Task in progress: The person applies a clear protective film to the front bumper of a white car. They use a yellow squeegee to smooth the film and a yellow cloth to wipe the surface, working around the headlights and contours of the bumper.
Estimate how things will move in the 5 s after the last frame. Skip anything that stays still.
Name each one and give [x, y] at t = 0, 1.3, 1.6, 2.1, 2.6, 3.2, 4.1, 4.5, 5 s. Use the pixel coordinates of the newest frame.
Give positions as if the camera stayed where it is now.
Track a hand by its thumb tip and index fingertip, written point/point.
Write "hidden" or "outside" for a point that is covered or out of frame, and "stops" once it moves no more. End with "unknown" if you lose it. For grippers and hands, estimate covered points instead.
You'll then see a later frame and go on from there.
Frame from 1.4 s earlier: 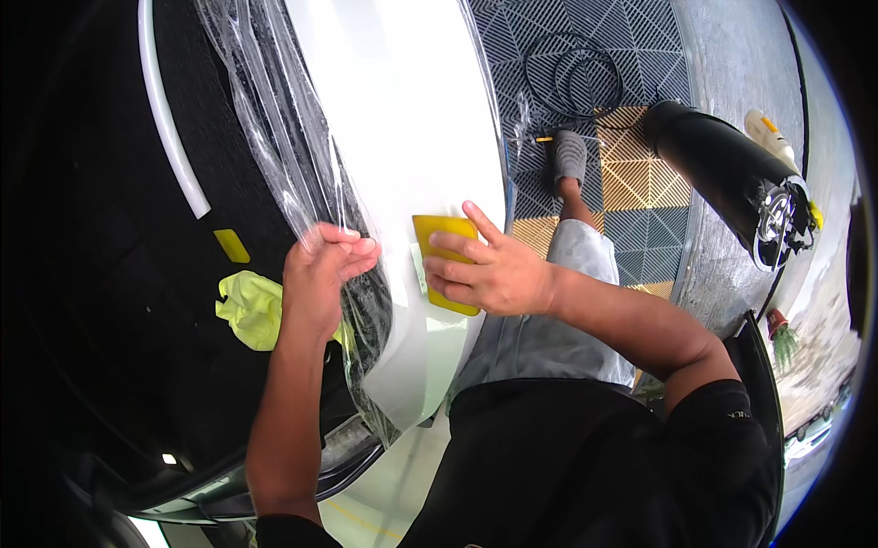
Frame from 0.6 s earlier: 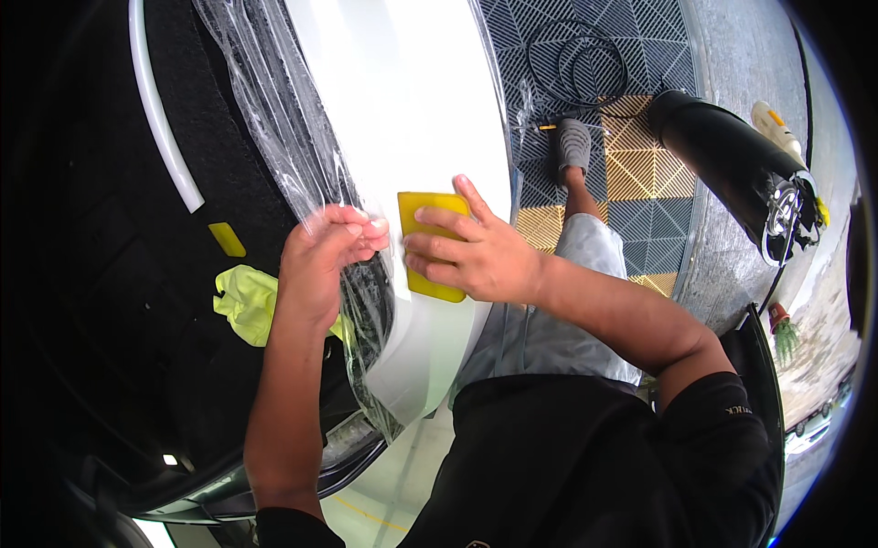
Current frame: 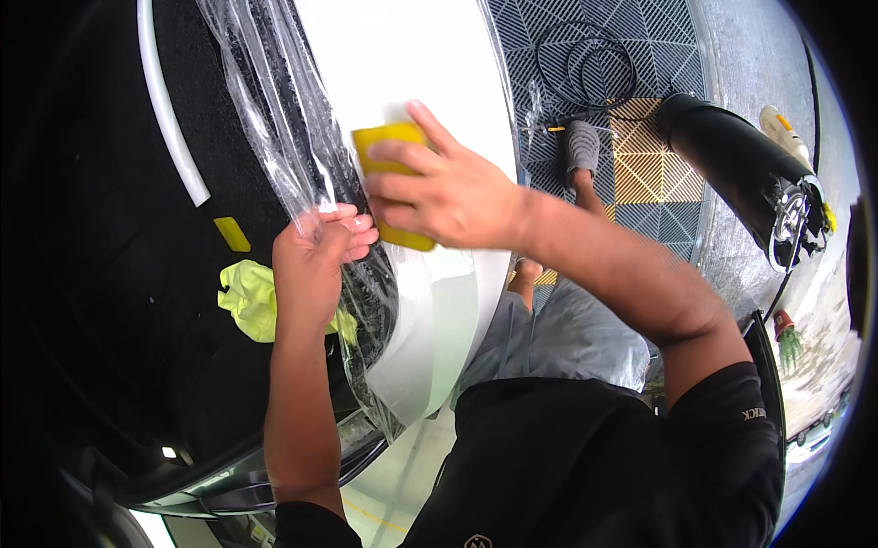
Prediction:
large yellow squeegee: [395, 185] [465, 315] [430, 190] [454, 295] [454, 295] [438, 201] [404, 161] [415, 157] [391, 144]
yellow microfiber cloth: [251, 299] [251, 299] [251, 299] [251, 299] [251, 299] [251, 299] [251, 299] [251, 299] [284, 301]
clear protective film sheet: [295, 137] [320, 148] [318, 153] [322, 169] [318, 178] [323, 177] [346, 161] [349, 135] [341, 164]
left hand: [347, 218]/[354, 213] [339, 210]/[345, 210] [371, 246]/[371, 237] [375, 272]/[387, 262] [366, 273]/[378, 268] [354, 261]/[365, 255] [353, 247]/[356, 236] [351, 235]/[343, 214] [271, 274]/[243, 270]
right hand: [415, 218]/[390, 207] [470, 334]/[446, 320] [441, 218]/[406, 203] [463, 321]/[439, 306] [458, 316]/[437, 305] [452, 226]/[419, 219] [416, 198]/[392, 180] [432, 175]/[401, 159] [406, 158]/[383, 154]

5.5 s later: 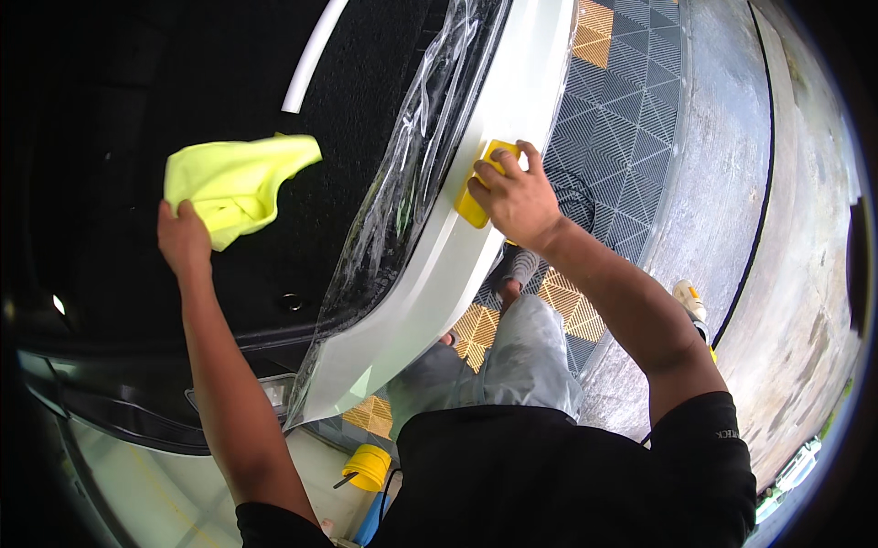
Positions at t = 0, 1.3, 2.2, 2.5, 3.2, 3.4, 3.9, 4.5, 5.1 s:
large yellow squeegee: [487, 182] [677, 295] [582, 409] [581, 398] [677, 308] [673, 298] [581, 393] [669, 366] [671, 345]
yellow microfiber cloth: [230, 185] [490, 12] [316, 409] [347, 358] [517, 80] [485, 183] [329, 417] [373, 338] [255, 151]
left hand: [179, 202]/[169, 200] [553, 42]/[544, 9] [304, 437]/[297, 432] [391, 379]/[357, 368] [569, 93]/[563, 55] [521, 206]/[521, 163] [341, 435]/[328, 428] [383, 432]/[350, 411] [405, 360]/[382, 333]
right hand: [490, 198]/[477, 182] [675, 304]/[677, 287] [584, 419]/[584, 406] [586, 410]/[585, 398] [679, 316]/[679, 302] [673, 310]/[676, 296] [585, 402]/[583, 388] [673, 369]/[684, 348] [677, 347]/[677, 335]

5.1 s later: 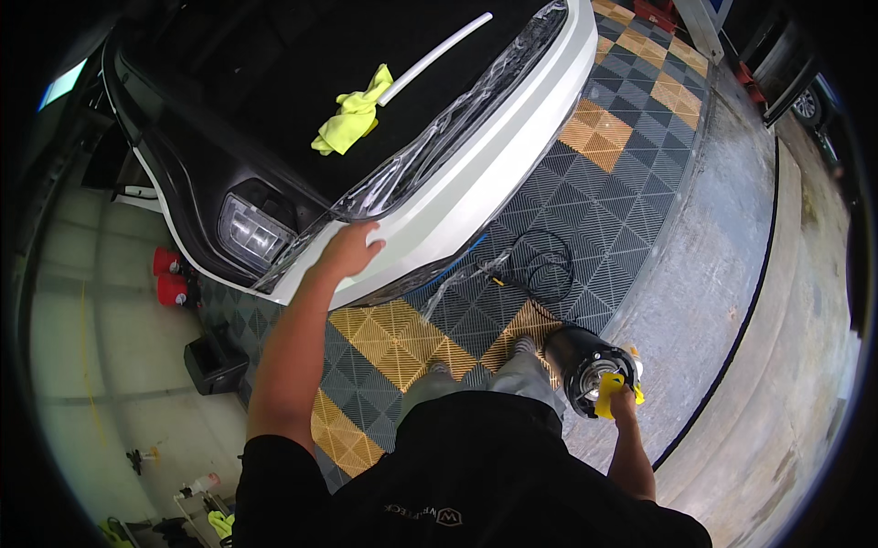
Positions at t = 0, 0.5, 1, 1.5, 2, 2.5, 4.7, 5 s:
large yellow squeegee: [609, 395] [608, 395] [626, 382] [441, 337] [372, 362] [368, 222] hidden hidden
left hand: [382, 243]/[376, 226] [405, 377]/[398, 370] [438, 359]/[432, 352] [432, 345]/[436, 344] [361, 364]/[365, 367] [356, 228]/[359, 227] [382, 283]/[377, 272] [400, 284]/[399, 279]
right hand: [614, 396]/[617, 388] [615, 395]/[619, 393] [629, 382]/[632, 383] [449, 344]/[448, 337] [528, 392]/[532, 384] [584, 389]/[584, 393] [481, 372]/[482, 372] [477, 328]/[479, 325]

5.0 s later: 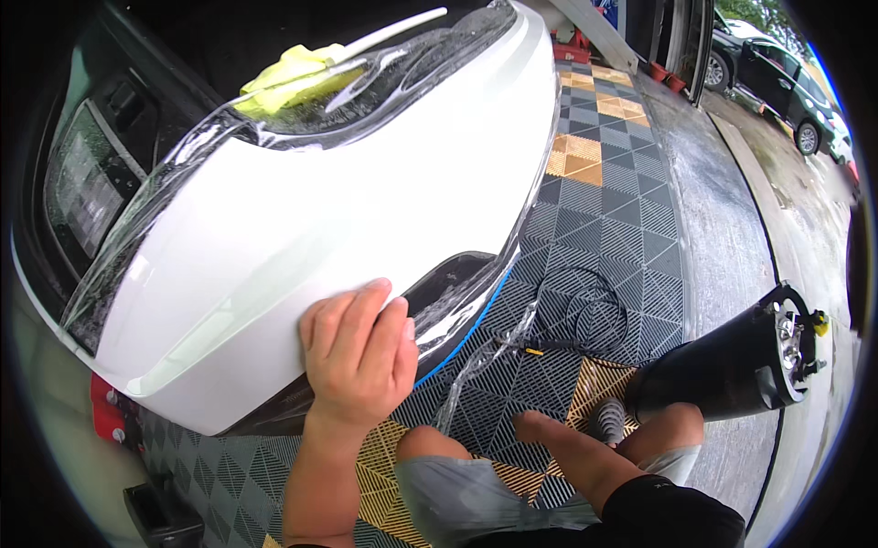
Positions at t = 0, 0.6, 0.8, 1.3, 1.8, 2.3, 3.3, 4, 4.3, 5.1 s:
clear protective film sheet: [350, 151] [350, 151] [350, 151] [350, 151] [387, 190] [401, 203] [428, 156] [335, 263] [295, 244] [258, 255]
slim metal knife: hidden hidden hidden hidden hidden hidden [806, 330] [426, 381] [290, 419] [263, 419]
left hand: [402, 321]/[399, 303] [406, 334]/[406, 323] [390, 341]/[389, 328] [434, 353]/[439, 333] [428, 374]/[437, 354] [435, 342]/[432, 317] [281, 425]/[288, 399] [305, 422]/[310, 408] [290, 411]/[299, 403] [259, 416]/[260, 413]
right hand: [525, 430]/[524, 425] [796, 356]/[797, 348] [793, 345]/[794, 341] [598, 306]/[597, 299] [545, 360]/[543, 355] [563, 337]/[563, 331] [807, 341]/[810, 333] [475, 404]/[445, 386] [329, 421]/[333, 404] [305, 412]/[275, 404]

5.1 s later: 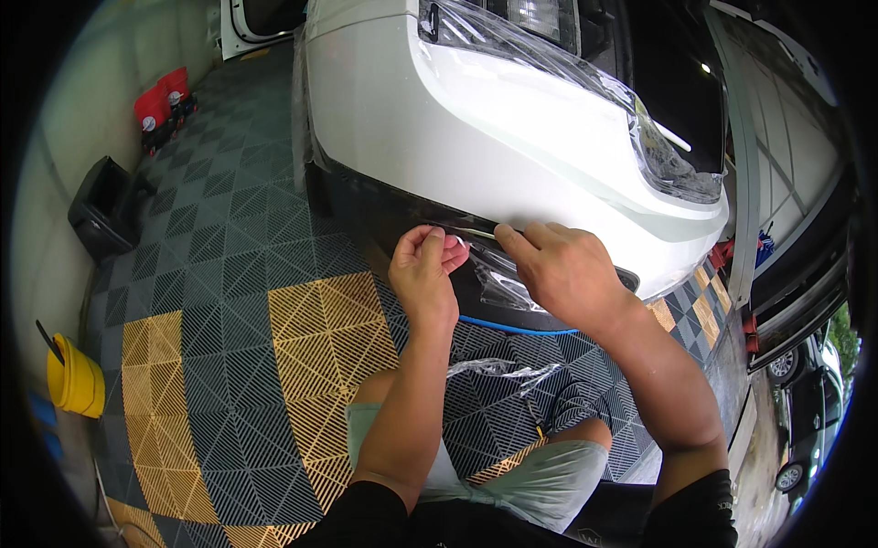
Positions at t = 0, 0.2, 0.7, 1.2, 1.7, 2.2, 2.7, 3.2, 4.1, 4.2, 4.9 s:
clear protective film sheet: [542, 158] [538, 155] [541, 155] [538, 156] [540, 153] [536, 149] [555, 181] [598, 198] [629, 210] [627, 206] [633, 178]
slim metal knife: [481, 234] [472, 234] [467, 234] [472, 239] [467, 238] [471, 238] [522, 257] [583, 286] [601, 328] [596, 339] [696, 445]
strip of clear film: hidden hidden hidden hidden hidden hidden hidden [485, 302] [488, 350] [486, 363] [476, 424]
left hand: [436, 230]/[435, 229] [435, 230]/[435, 228] [434, 231]/[433, 230] [434, 231]/[435, 229] [436, 230]/[437, 229] [436, 231]/[438, 228] [429, 256]/[428, 254] [453, 313]/[449, 310] [464, 415]/[465, 416] [463, 427]/[462, 426] [580, 336]/[574, 312]
right hand: [527, 262]/[515, 237] [519, 261]/[506, 235] [506, 264]/[502, 239] [512, 270]/[507, 240] [507, 268]/[501, 239] [512, 268]/[504, 239] [560, 288]/[550, 261] [605, 307]/[603, 288] [604, 345]/[610, 336] [600, 356]/[604, 349] [706, 454]/[690, 471]

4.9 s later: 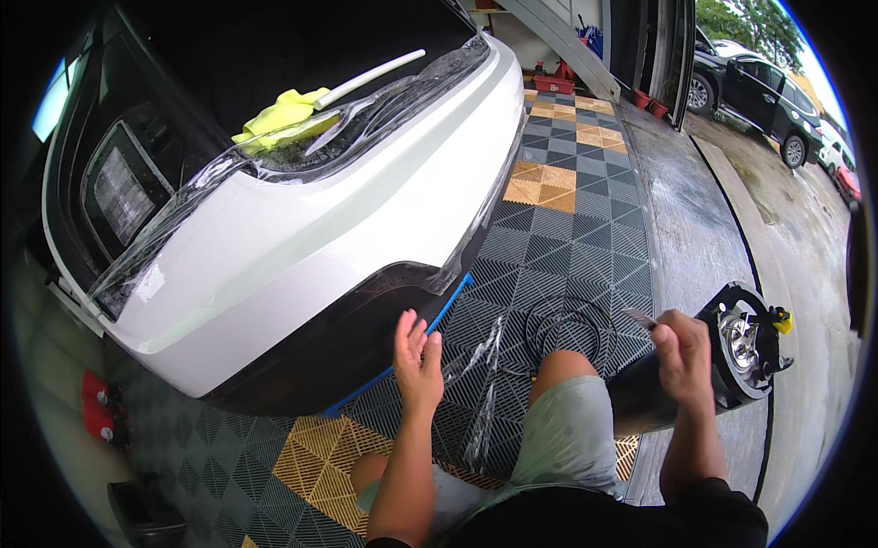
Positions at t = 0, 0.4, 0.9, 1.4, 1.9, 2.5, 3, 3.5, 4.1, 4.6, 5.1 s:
clear protective film sheet: [336, 171] [336, 171] [336, 171] [336, 171] [336, 171] [369, 146] [391, 147] [384, 181] [383, 215] [372, 232] [361, 239]
yellow and black spray wand with hose: [532, 375] hidden hidden hidden [545, 374] [553, 256] [425, 3] [358, 82] [346, 108] [336, 108] [323, 123]
left hand: [431, 331]/[413, 314] [409, 297]/[396, 287] [407, 292]/[407, 286] [399, 360]/[400, 361] [372, 442]/[370, 444] [295, 185]/[292, 176] [315, 199]/[319, 199] [328, 225]/[333, 235] [347, 223]/[350, 240] [328, 248]/[336, 263] [311, 254]/[314, 272]
right hand: [658, 328]/[664, 343] [787, 358]/[783, 361] [765, 370]/[763, 359] [576, 319]/[572, 313] [558, 373]/[551, 359] [593, 295]/[544, 242] [462, 33]/[449, 49] [368, 74]/[365, 108] [354, 95]/[365, 123] [339, 99]/[366, 102] [324, 112]/[354, 115]

